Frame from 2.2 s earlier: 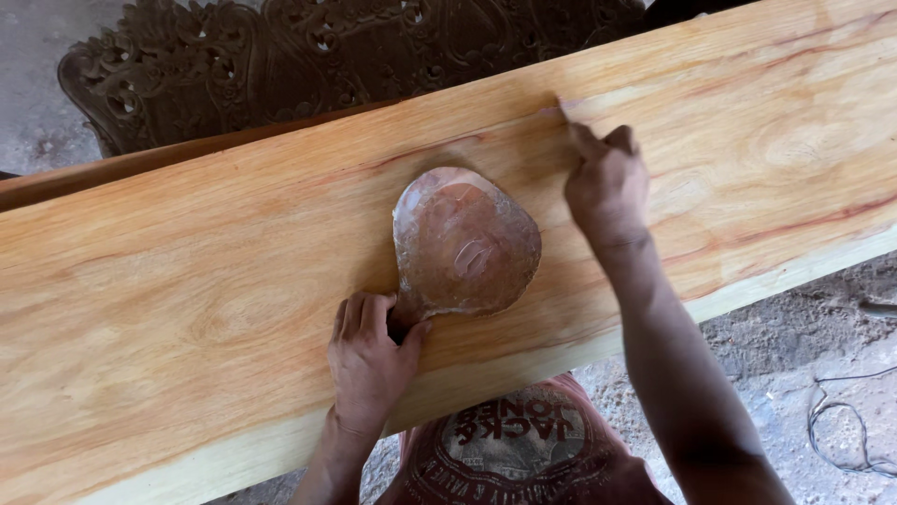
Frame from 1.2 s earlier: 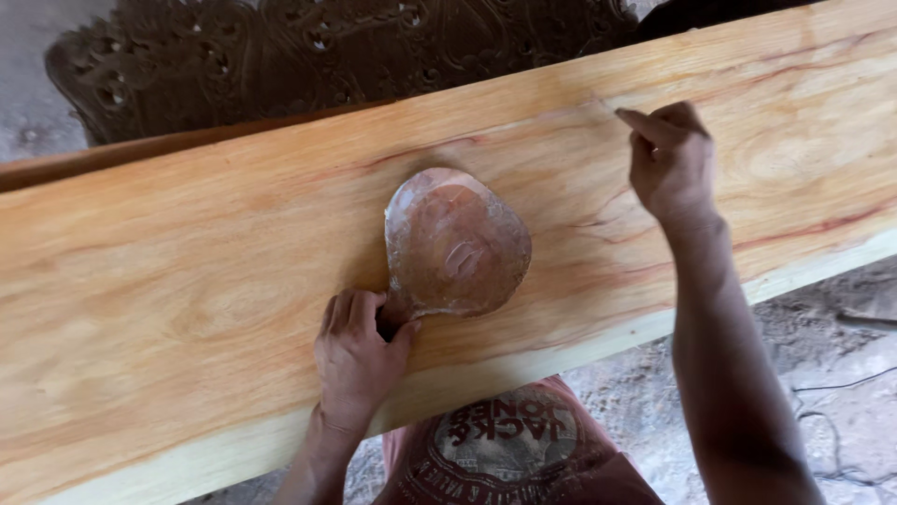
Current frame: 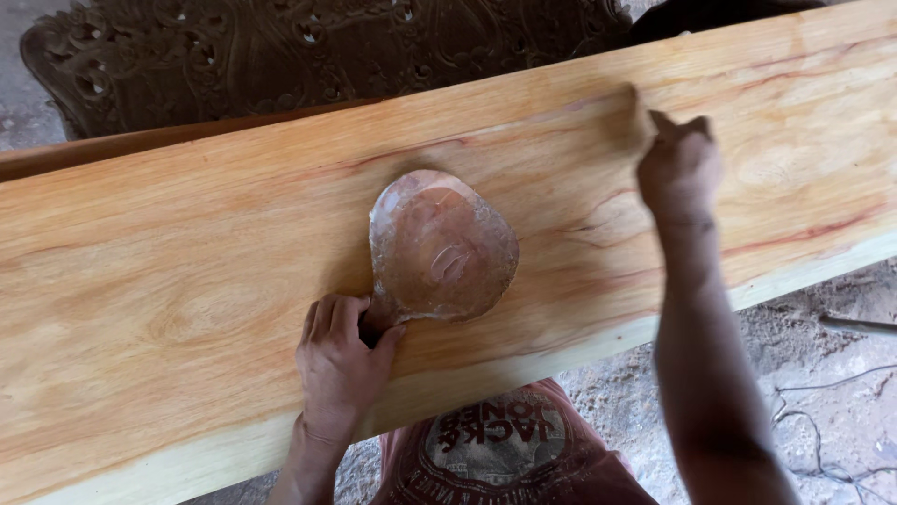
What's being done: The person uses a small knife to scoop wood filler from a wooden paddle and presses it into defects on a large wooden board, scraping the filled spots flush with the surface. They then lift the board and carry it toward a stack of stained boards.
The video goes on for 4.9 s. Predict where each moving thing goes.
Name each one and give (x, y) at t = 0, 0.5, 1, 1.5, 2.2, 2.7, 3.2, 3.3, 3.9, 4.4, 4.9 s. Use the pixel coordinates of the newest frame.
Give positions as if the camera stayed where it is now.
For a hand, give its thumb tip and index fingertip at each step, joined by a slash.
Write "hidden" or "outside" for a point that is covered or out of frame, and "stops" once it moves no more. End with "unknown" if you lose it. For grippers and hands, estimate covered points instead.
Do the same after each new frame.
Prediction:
small putty knife: (646, 115) (597, 121) (608, 113) (645, 107) (571, 125) (563, 137) (495, 251) (488, 246) (424, 272) (330, 180) (327, 189)
round wooden filler paddle: (440, 250) (438, 251) (437, 252) (437, 252) (434, 254) (441, 249) (440, 245) (439, 245) (382, 260) (258, 303) (257, 305)
left hand: (398, 330)/(367, 308) (397, 329)/(366, 309) (398, 330)/(366, 310) (396, 329)/(365, 309) (395, 334)/(364, 312) (398, 329)/(371, 308) (400, 322)/(369, 301) (400, 320)/(367, 299) (345, 340)/(313, 322) (220, 398)/(179, 378) (220, 397)/(178, 378)
right hand: (656, 135)/(644, 111) (609, 137)/(602, 127) (629, 136)/(610, 110) (659, 125)/(640, 110) (601, 154)/(593, 124) (581, 162)/(562, 128) (522, 258)/(504, 244) (519, 273)/(499, 255) (456, 269)/(439, 258) (376, 189)/(352, 178) (347, 196)/(323, 180)

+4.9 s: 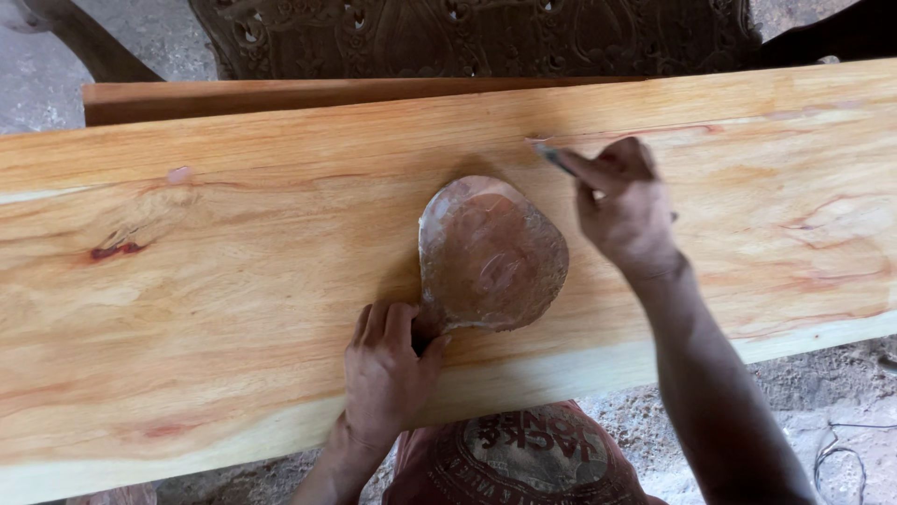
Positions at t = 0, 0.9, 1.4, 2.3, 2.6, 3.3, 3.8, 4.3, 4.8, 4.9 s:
small putty knife: (558, 159) (632, 152) (561, 158) (611, 140) (636, 143) (666, 158) (601, 160) (632, 156) (643, 148) (606, 154)
right hand: (574, 168)/(560, 149) (640, 176)/(631, 150) (582, 186)/(571, 146) (643, 160)/(624, 145) (652, 158)/(630, 140) (667, 165)/(666, 156) (634, 186)/(629, 161) (642, 180)/(630, 163) (639, 170)/(627, 142) (627, 171)/(610, 145)

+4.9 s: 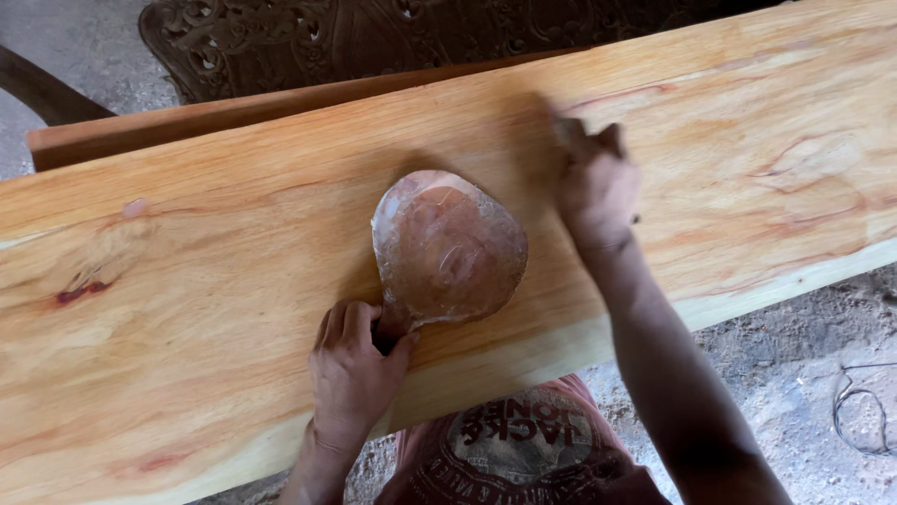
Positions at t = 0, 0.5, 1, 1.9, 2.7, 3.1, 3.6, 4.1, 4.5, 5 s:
small putty knife: (562, 126) (645, 102) (640, 101) (599, 113) (632, 106) (671, 105) (672, 85) (712, 82) (679, 94) (625, 109)
right hand: (586, 141)/(565, 116) (652, 115)/(635, 106) (662, 107)/(639, 96) (623, 143)/(610, 118) (642, 129)/(636, 106) (678, 109)/(660, 100) (700, 97)/(685, 90) (725, 113)/(705, 95) (697, 112)/(683, 93) (645, 144)/(624, 117)

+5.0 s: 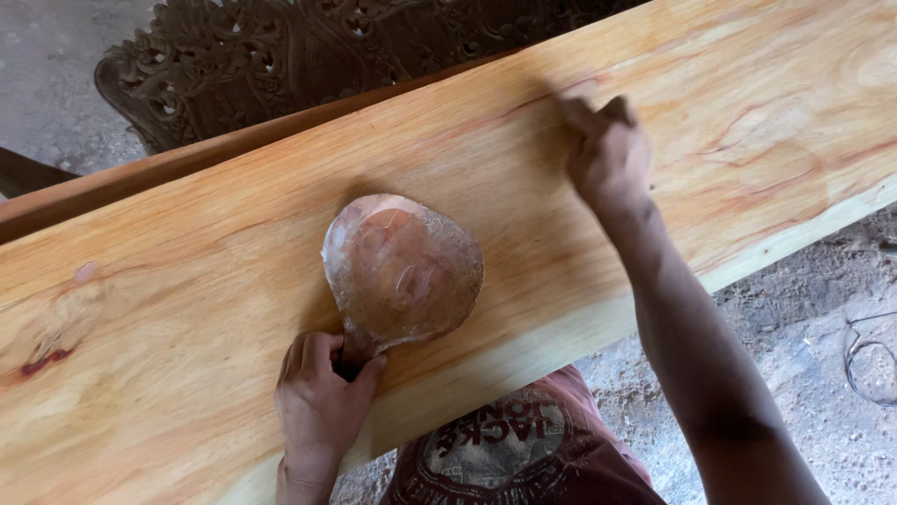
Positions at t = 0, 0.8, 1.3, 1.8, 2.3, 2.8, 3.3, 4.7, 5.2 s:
small putty knife: (563, 102) (476, 257) (661, 107) (619, 66) (598, 85) (674, 63) (685, 59) (641, 63) (584, 90)
round wooden filler paddle: (401, 274) (448, 227) (469, 230) stops
left hand: (381, 360)/(343, 346) (440, 312)/(405, 301) (331, 171)/(255, 152) (321, 188)/(250, 171) (317, 185)/(244, 170) (314, 179)/(239, 169) (311, 183)/(241, 170) stops
right hand: (590, 134)/(564, 110) (514, 271)/(484, 255) (672, 121)/(658, 109) (658, 73)/(640, 68) (644, 84)/(621, 69) (687, 63)/(680, 57) (690, 65)/(687, 58) (658, 83)/(642, 59) (635, 95)/(610, 77)

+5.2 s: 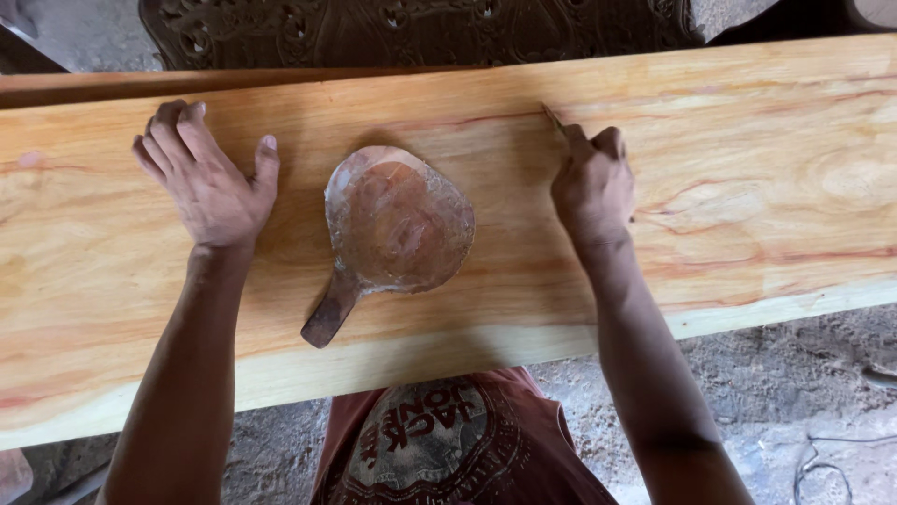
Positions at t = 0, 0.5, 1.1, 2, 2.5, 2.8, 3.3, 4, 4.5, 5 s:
small putty knife: (558, 128) (655, 120) (492, 173) (423, 234) (274, 198) (127, 170) (60, 204) (39, 239) (59, 217) (58, 217)
left hand: (261, 146)/(196, 112) (265, 139)/(198, 111) (260, 131)/(206, 111) (302, 300)/(263, 258) (131, 348)/(57, 268) (130, 365)/(69, 277) (105, 359)/(57, 275) (43, 372)/outside (42, 374)/outside (39, 377)/outside
right hand: (603, 145)/(585, 121) (656, 144)/(638, 120) (515, 181)/(500, 163) (439, 254)/(421, 234) (291, 210)/(278, 197) (177, 203)/(115, 153) (101, 211)/(50, 187) (72, 258)/(38, 237) (89, 248)/(57, 225) (97, 245)/(62, 219)

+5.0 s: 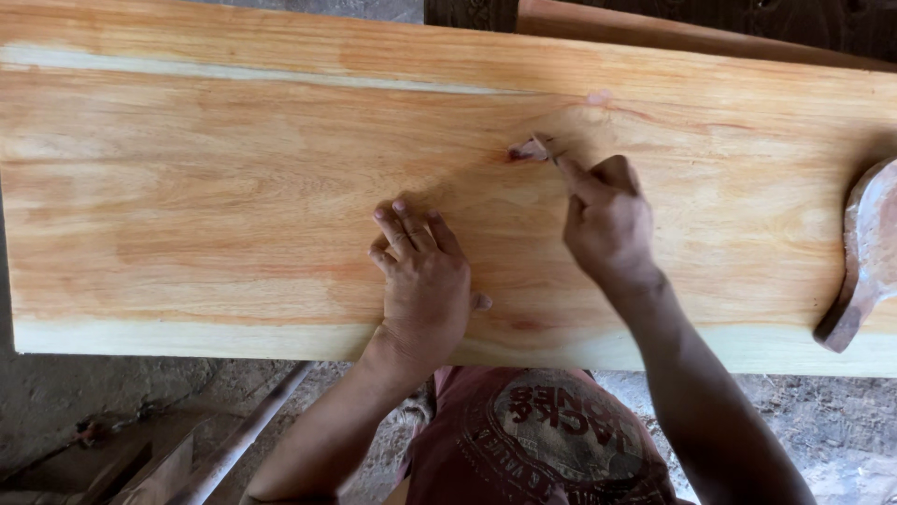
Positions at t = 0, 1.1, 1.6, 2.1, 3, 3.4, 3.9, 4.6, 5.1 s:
small putty knife: (551, 156) (544, 178) (558, 170) (558, 183) (514, 175) (539, 163) (577, 177) (656, 147) (639, 105)
right hand: (583, 190)/(562, 159) (586, 195)/(569, 172) (587, 196)/(568, 172) (594, 199)/(579, 176) (537, 215)/(534, 182) (556, 199)/(538, 150) (567, 208)/(548, 157) (655, 156)/(634, 145) (665, 124)/(638, 118)

